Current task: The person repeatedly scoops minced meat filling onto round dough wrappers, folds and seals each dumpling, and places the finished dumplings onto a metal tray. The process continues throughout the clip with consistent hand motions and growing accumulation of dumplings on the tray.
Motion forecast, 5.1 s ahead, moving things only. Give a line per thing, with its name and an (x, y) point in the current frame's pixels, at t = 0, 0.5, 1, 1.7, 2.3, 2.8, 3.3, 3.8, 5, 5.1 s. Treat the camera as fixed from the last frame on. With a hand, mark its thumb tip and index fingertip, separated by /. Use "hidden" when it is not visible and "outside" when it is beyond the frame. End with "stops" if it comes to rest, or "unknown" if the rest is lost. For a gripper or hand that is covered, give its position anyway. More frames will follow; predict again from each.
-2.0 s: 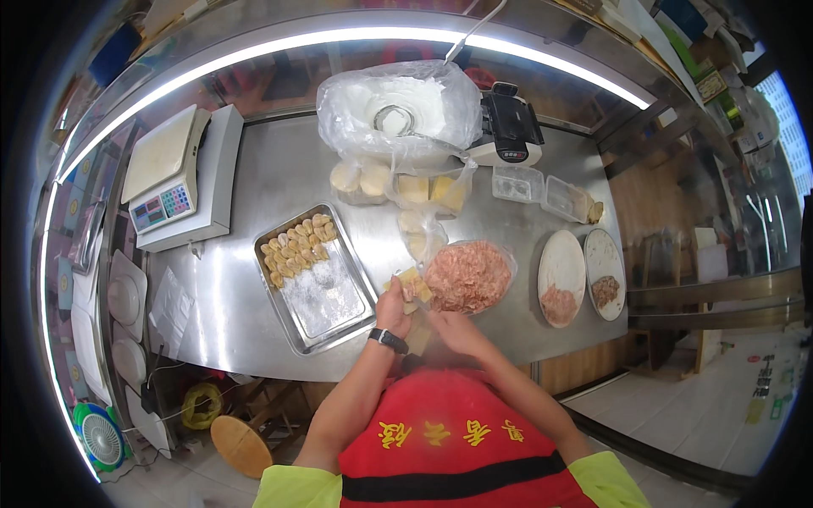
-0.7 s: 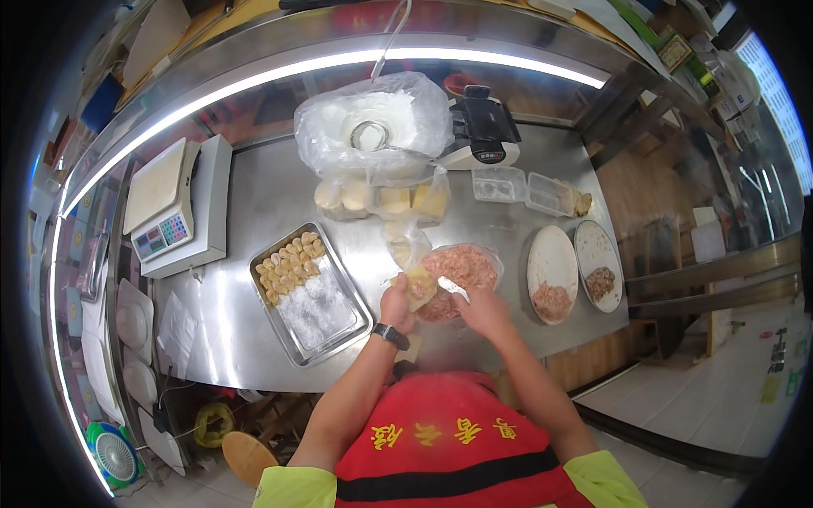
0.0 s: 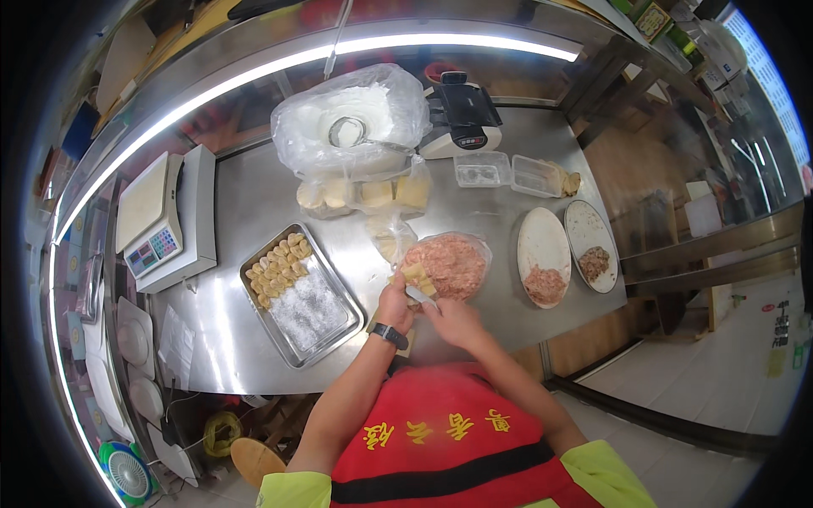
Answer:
small metal filling spatula: (420, 296) (430, 308) (437, 313) (446, 321) (452, 315) (449, 310) (442, 299) hidden (426, 318) (425, 318)
yellow dumpling wrapper: (417, 279) (419, 294) (408, 322) (354, 291) (310, 263) stops
yellow dumpling wrapper: hidden hidden hidden hidden hidden (381, 315) (400, 314) (410, 312) (398, 321) (397, 320)
left hand: (398, 272)/(416, 273) (408, 301)/(411, 296) (414, 322)/(416, 313) (323, 266)/(311, 267) (394, 336)/(392, 333) (371, 308)/(380, 302) (390, 303)/(399, 308) (401, 301)/(407, 305) (384, 306)/(400, 306) (381, 306)/(398, 306)
right hand: (426, 304)/(439, 316) (432, 306)/(439, 320) (419, 322)/(431, 333) (450, 320)/(461, 339) (461, 314)/(466, 333) (455, 313)/(458, 332) (446, 300)/(452, 310) (428, 307)/(437, 317) (423, 309)/(425, 330) (424, 309)/(426, 330)

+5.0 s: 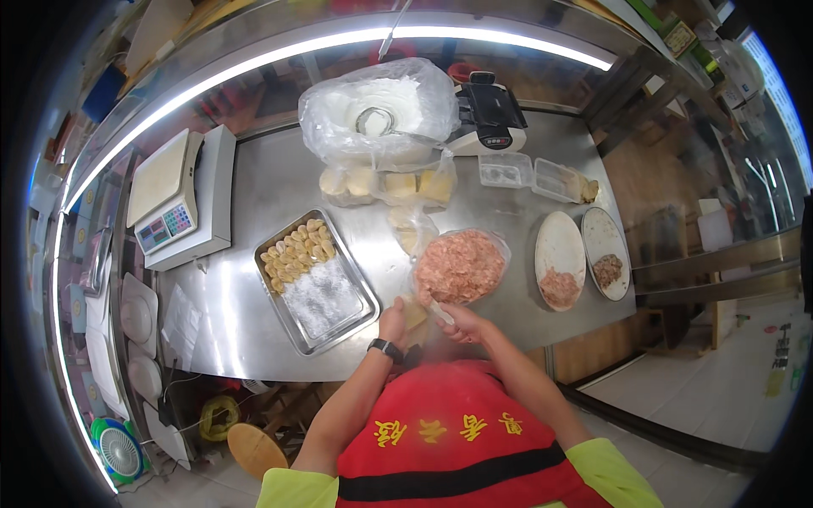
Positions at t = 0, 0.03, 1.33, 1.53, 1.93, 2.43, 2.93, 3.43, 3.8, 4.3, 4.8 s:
small metal filling spatula: (441, 312) (440, 312) (462, 286) (475, 288) (476, 279) (525, 299) (562, 297) (557, 297) (446, 305) (442, 306) (454, 307)
yellow dumpling wrapper: (412, 314) (411, 313) (432, 291) (426, 293) (418, 290) (414, 299) (412, 302) (428, 300) (446, 295) (443, 294) (438, 302)
left hand: (399, 298)/(415, 300) (396, 297)/(413, 299) (418, 277)/(431, 281) (409, 275)/(427, 275) (403, 275)/(421, 275) (403, 282)/(421, 281) (402, 284)/(420, 284) (415, 281)/(436, 282) (428, 283)/(447, 285) (424, 281)/(444, 281) (451, 317)/(449, 303)
right hand: (439, 303)/(440, 324) (440, 303)/(441, 325) (462, 288)/(471, 293) (479, 294)/(487, 301) (482, 286)/(483, 294) (536, 302)/(527, 321) (564, 298)/(556, 315) (559, 301)/(553, 316) (460, 314)/(469, 325) (452, 311)/(462, 320) (455, 312)/(470, 323)

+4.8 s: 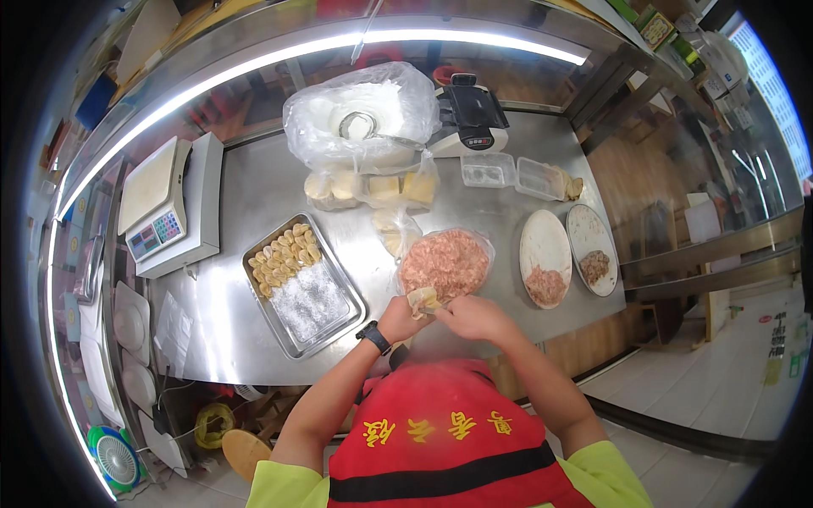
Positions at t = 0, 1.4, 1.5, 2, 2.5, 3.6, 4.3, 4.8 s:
small metal filling spatula: (438, 306) (445, 319) (442, 322) (462, 310) (444, 295) hidden (398, 300) (423, 292)
yellow dumpling wrapper: (423, 302) hidden hidden (274, 299) stops
yellow dumpling wrapper: hidden hidden hidden (401, 328) (382, 319) (397, 294) (388, 292) (399, 279)
left hand: (436, 317)/(434, 303) (292, 306)/(284, 298) (301, 313)/(294, 301) (402, 348)/(402, 343) (371, 316)/(379, 308) (388, 285)/(401, 287) (368, 288)/(383, 284) (394, 272)/(406, 273)
right hand: (440, 311)/(455, 322) (452, 320)/(466, 335) (450, 322)/(465, 338) (472, 315)/(470, 332) (443, 296)/(446, 307) (416, 291)/(416, 310) (406, 309)/(416, 311) (430, 298)/(439, 298)

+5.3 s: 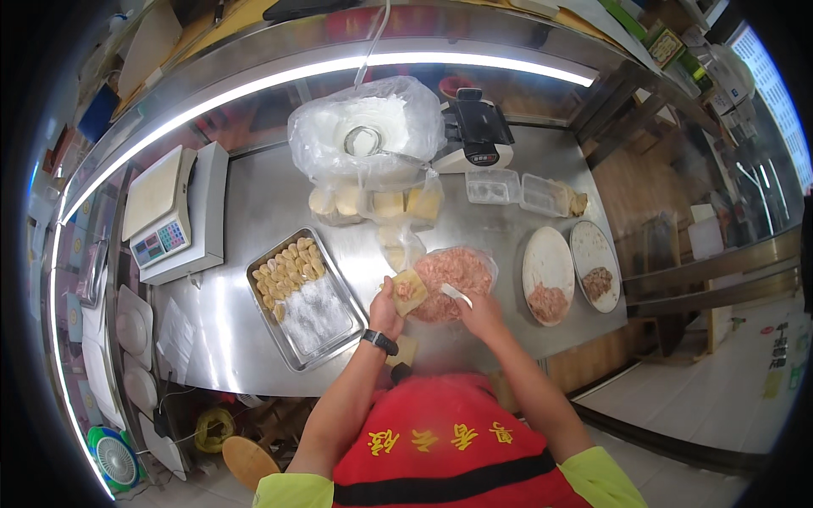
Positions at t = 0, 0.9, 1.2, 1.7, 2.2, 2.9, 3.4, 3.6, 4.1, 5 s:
small metal filling spatula: (456, 295) (447, 298) (457, 298) (459, 297) (432, 320) (424, 312) (433, 319) hidden hidden (450, 331)
yellow dumpling wrapper: (408, 291) (419, 296) (414, 296) (416, 296) (423, 298) (419, 296) (420, 310) (417, 318) (363, 314) (282, 306)
left hand: (386, 277)/(408, 275) (403, 282)/(420, 284) (397, 280)/(416, 280) (398, 281)/(416, 279) (405, 285)/(421, 282) (402, 286)/(423, 288) (426, 324)/(425, 313) (425, 328)/(420, 319) (342, 307)/(339, 324) (377, 353)/(375, 349)
right hand: (459, 300)/(466, 301) (452, 302)/(462, 305) (462, 305)/(467, 306) (465, 303)/(470, 304) (442, 311)/(439, 327) (432, 317)/(441, 324) (434, 322)/(442, 334) (427, 326)/(439, 336) (463, 334)/(473, 348) (460, 331)/(463, 348)

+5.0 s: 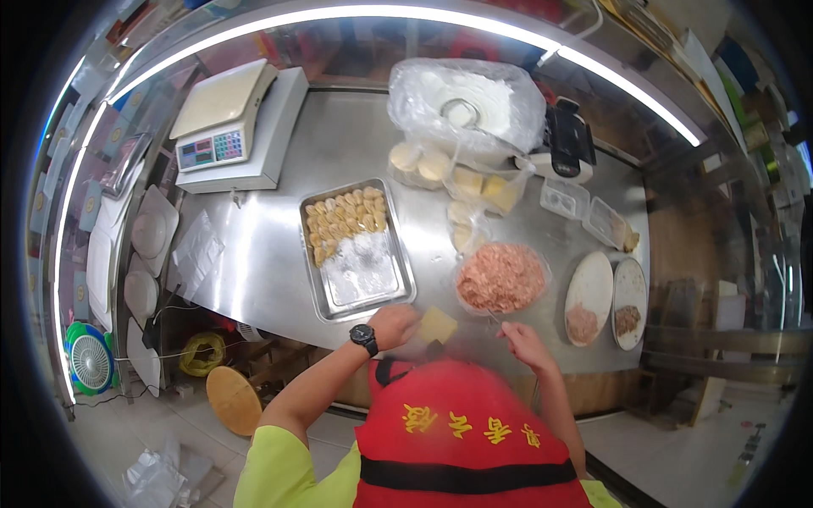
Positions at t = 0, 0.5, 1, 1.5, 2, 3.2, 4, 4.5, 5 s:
small metal filling spatula: (494, 323) (497, 337) (488, 311) hidden hidden hidden (465, 302) (495, 294) (515, 301)
yellow dumpling wrapper: (437, 326) (437, 326) (421, 318) (433, 278) (449, 277) (442, 292) (441, 283) (468, 282) (468, 270)
left hand: (414, 324)/(413, 319) (432, 340)/(430, 334) (411, 307)/(414, 307) (432, 270)/(439, 271) (442, 262)/(452, 278) (436, 274)/(448, 283) (430, 266)/(447, 270) (475, 276)/(477, 277) (454, 251)/(475, 257)
right hand: (506, 325)/(500, 342) (505, 342)/(497, 357) (493, 309)/(484, 327) (470, 286)/(471, 285) (466, 282)/(460, 298) (462, 299)/(456, 308) (473, 312)/(475, 319) (500, 301)/(508, 305) (517, 306)/(519, 312)

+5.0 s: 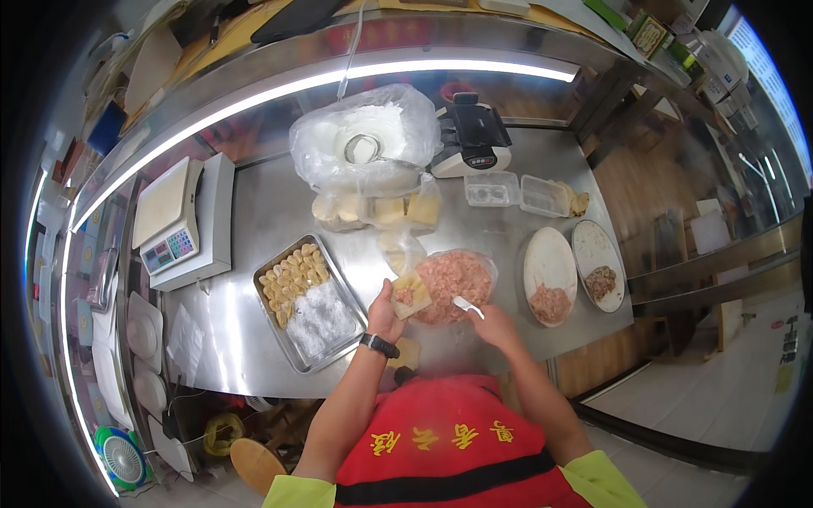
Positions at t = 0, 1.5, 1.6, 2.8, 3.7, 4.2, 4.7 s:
small metal filling spatula: (466, 306) (437, 301) (438, 298) (431, 314) (415, 334) (442, 339) (466, 327)
yellow dumpling wrapper: (409, 293) (422, 301) (423, 301) (424, 310) (393, 331) (339, 319) (295, 307)
left hand: (386, 281)/(410, 279) (406, 287)/(422, 288) (405, 287)/(421, 288) (408, 291)/(429, 292) (399, 333)/(397, 330) (317, 308)/(306, 310) (399, 364)/(400, 357)
right hand: (468, 311)/(475, 315) (447, 306)/(456, 311) (450, 305)/(459, 310) (436, 317)/(447, 329) (427, 332)/(447, 346) (453, 339)/(465, 356) (471, 332)/(470, 345)

